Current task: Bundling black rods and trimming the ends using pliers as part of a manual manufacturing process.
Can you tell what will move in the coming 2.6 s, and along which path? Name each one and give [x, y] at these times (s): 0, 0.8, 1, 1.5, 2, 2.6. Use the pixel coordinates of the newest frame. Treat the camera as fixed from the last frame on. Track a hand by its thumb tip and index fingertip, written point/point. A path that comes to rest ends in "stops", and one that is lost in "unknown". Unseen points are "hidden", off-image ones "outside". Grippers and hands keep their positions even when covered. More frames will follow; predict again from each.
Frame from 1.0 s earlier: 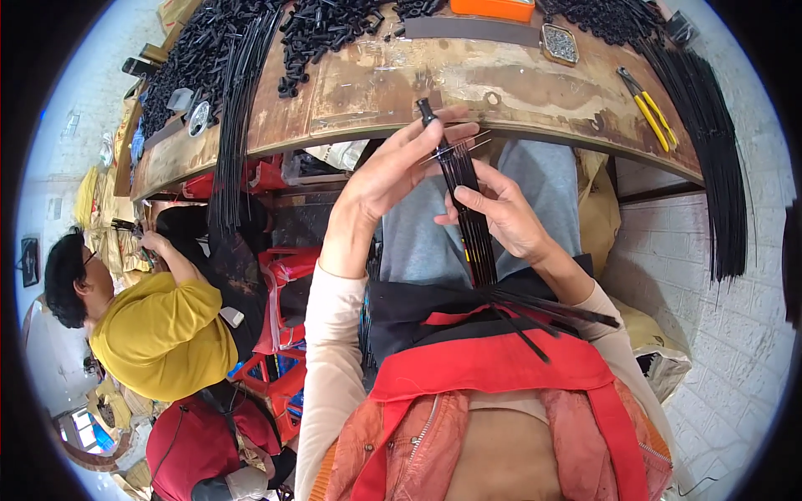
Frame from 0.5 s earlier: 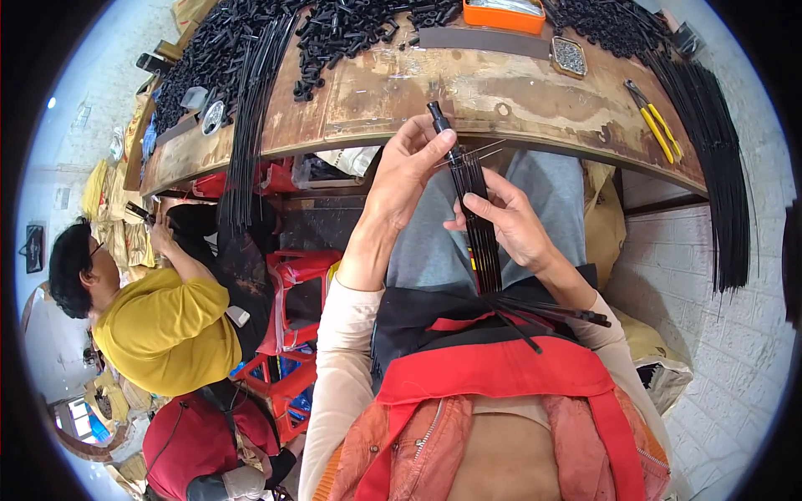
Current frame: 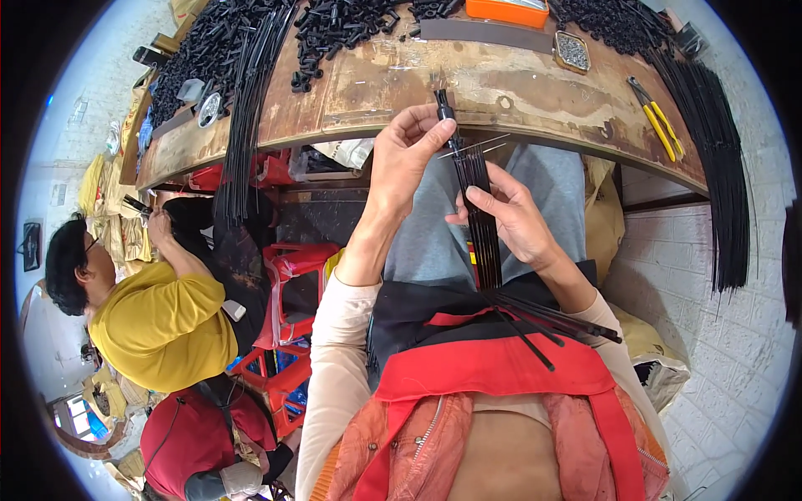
black umbrella rib bundle with plastic runner: [477, 207] [480, 206] [479, 205] [475, 206] [474, 205] [462, 190]
left hand: [448, 123]/[444, 112] [455, 153]/[435, 111] [456, 159]/[427, 108] [446, 160]/[426, 109] [449, 157]/[449, 130] [438, 164]/[443, 139]

